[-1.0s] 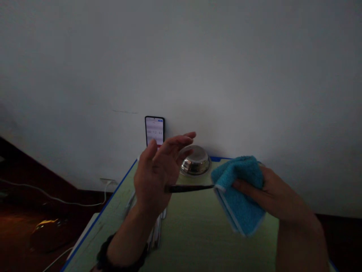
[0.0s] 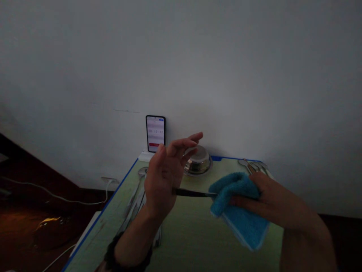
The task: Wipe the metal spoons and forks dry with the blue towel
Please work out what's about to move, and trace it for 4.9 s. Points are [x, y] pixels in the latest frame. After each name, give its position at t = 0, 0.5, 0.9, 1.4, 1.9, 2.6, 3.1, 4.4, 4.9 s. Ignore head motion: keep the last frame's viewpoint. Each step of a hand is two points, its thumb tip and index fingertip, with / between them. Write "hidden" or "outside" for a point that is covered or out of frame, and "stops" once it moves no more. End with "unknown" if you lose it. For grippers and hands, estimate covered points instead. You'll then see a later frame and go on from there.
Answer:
blue towel: [241, 210] [238, 213] [235, 214] [224, 212] [221, 211] [227, 201] [235, 202] [244, 170] [240, 175]
metal spoon: [209, 195] [208, 196] [204, 196] [201, 197] [198, 194] [201, 184] [204, 179] [216, 160] [211, 164]
left hand: [159, 142]/[195, 146] [163, 140]/[196, 144] [169, 142]/[202, 145] [186, 147]/[216, 150] [192, 150]/[212, 150] [208, 180]/[198, 193] [190, 167]/[180, 184] [196, 159]/[186, 170] [192, 161]/[182, 171]
right hand: [229, 200]/[227, 202] [225, 205]/[224, 209] [223, 205]/[224, 210] [215, 207]/[220, 210] [212, 203]/[219, 208] [218, 192]/[221, 198] [226, 195]/[224, 193] [242, 156]/[241, 161] [237, 161]/[236, 165]

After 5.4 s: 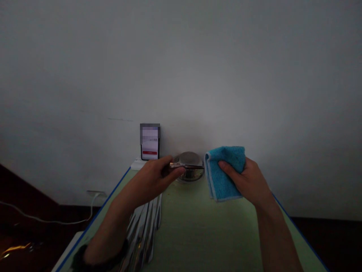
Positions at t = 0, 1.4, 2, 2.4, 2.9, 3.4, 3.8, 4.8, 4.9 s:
blue towel: [224, 175] [216, 187] [216, 185] [218, 178] [221, 176] [216, 168] [219, 190] [214, 172] [215, 175]
metal spoon: [199, 168] [189, 174] [189, 173] [194, 171] [198, 168] [195, 169] [195, 176] [194, 169] [194, 170]
left hand: [184, 170]/[174, 177] [192, 178]/[182, 181] [193, 179]/[182, 182] [194, 175]/[183, 179] [192, 173]/[182, 178] [192, 170]/[181, 180] [193, 180]/[178, 188] [191, 171]/[183, 178] [191, 172]/[183, 179]
right hand: [221, 162]/[223, 165] [210, 176]/[211, 176] [209, 174]/[213, 176] [215, 167]/[214, 165] [220, 165]/[220, 171] [217, 160]/[213, 156] [214, 183]/[207, 181] [215, 157]/[217, 169] [214, 162]/[216, 171]

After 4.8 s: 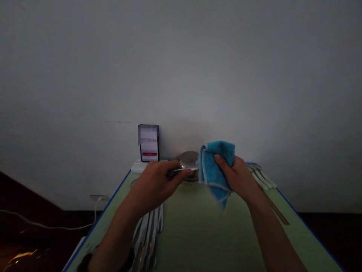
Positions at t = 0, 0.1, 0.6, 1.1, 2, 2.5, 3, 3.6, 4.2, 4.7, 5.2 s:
blue towel: [216, 172] [217, 175] [216, 193] [221, 169] [224, 172] [223, 181] [225, 197] [217, 184] [219, 176] [216, 179] [219, 177]
metal spoon: [194, 169] [194, 170] [191, 179] [197, 169] [201, 171] [199, 174] [195, 182] [191, 175] [194, 172] [191, 174] [195, 173]
left hand: [191, 172]/[183, 180] [191, 173]/[183, 181] [189, 181]/[179, 187] [193, 172]/[184, 185] [196, 176]/[190, 184] [195, 178]/[188, 185] [190, 184]/[178, 197] [187, 169]/[175, 188] [189, 167]/[181, 182] [185, 165]/[175, 185] [188, 166]/[180, 183]
right hand: [216, 156]/[218, 168] [215, 161]/[218, 170] [210, 184]/[205, 183] [220, 156]/[225, 168] [223, 172]/[220, 163] [220, 166]/[217, 170] [214, 185]/[211, 185] [213, 165]/[217, 172] [219, 159]/[225, 166] [215, 163]/[219, 167] [216, 161]/[217, 163]

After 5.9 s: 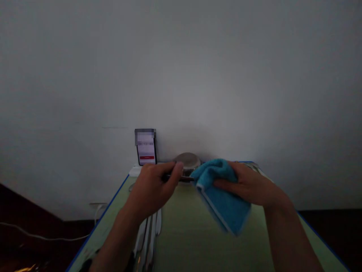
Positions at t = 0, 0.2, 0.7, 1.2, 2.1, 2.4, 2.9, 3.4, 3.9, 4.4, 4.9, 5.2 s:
blue towel: [222, 194] [220, 191] [218, 183] [212, 175] [215, 210] [212, 188] [217, 158] [218, 177] [218, 203] [229, 204] [214, 214] [210, 211]
metal spoon: [189, 179] [190, 176] [190, 174] [186, 172] [185, 187] [183, 176] [198, 168] [192, 172] [191, 184] [196, 185] [190, 195] [191, 190]
left hand: [183, 167]/[172, 186] [182, 167]/[175, 182] [179, 176]/[176, 187] [177, 174]/[174, 186] [181, 187]/[171, 199] [178, 176]/[171, 189] [196, 172]/[191, 183] [183, 175]/[174, 189] [177, 168]/[171, 194] [170, 185]/[170, 197] [187, 199]/[184, 212] [188, 195]/[187, 206]
right hand: [212, 183]/[205, 175] [213, 178]/[206, 170] [211, 170]/[209, 170] [209, 157]/[211, 163] [203, 198]/[199, 193] [202, 170]/[203, 168] [224, 149]/[214, 149] [214, 164]/[211, 159] [205, 191]/[203, 189] [215, 189]/[213, 189] [199, 205]/[201, 208] [197, 199]/[195, 198]

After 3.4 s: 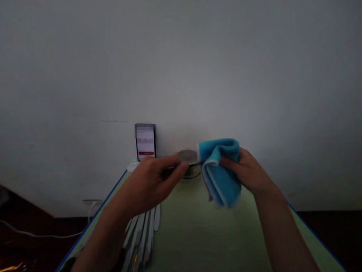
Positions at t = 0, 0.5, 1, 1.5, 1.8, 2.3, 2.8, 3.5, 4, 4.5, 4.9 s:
blue towel: [221, 171] [221, 196] [231, 197] [216, 206] [213, 203] [221, 186] [229, 181] [224, 158] [228, 205] [225, 212] [213, 216]
metal spoon: [195, 164] [195, 176] [199, 177] [192, 188] [193, 183] [195, 174] [196, 171] [199, 164] [197, 184] [193, 191] [191, 187]
left hand: [187, 167]/[177, 181] [181, 159]/[173, 185] [173, 176]/[172, 188] [189, 191]/[186, 204] [191, 186]/[189, 199] [164, 174]/[161, 186] [168, 175]/[165, 186] [184, 178]/[177, 192] [183, 185]/[174, 198] [180, 189]/[176, 204] [186, 202]/[183, 214]
right hand: [217, 158]/[213, 153] [208, 183]/[206, 182] [217, 182]/[215, 183] [202, 197]/[203, 201] [199, 191]/[197, 191] [211, 178]/[210, 176] [219, 165]/[218, 168] [226, 146]/[222, 145] [213, 194]/[213, 193] [209, 201]/[211, 200] [198, 205]/[201, 206]

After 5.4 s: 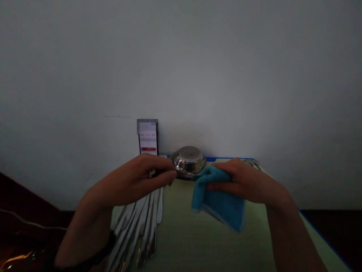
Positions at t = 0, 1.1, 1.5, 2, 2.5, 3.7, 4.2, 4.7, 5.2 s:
blue towel: [218, 199] [230, 153] [216, 156] [235, 201] [225, 157] [215, 154] [205, 191] [207, 193] [205, 191]
metal spoon: [191, 177] [203, 163] [193, 160] [203, 184] [196, 164] [220, 127] [181, 164] [194, 161] [192, 161]
left hand: [178, 178]/[175, 187] [194, 173]/[179, 189] [189, 159]/[177, 186] [196, 176]/[171, 192] [189, 159]/[171, 185] [186, 167]/[186, 173] [177, 149]/[175, 153] [188, 159]/[189, 163] [189, 157]/[188, 168]
right hand: [205, 191]/[199, 184] [235, 136]/[235, 150] [216, 140]/[214, 145] [222, 186]/[218, 184] [224, 142]/[225, 151] [216, 141]/[213, 151] [197, 174]/[198, 181] [201, 177]/[203, 182] [198, 176]/[198, 179]

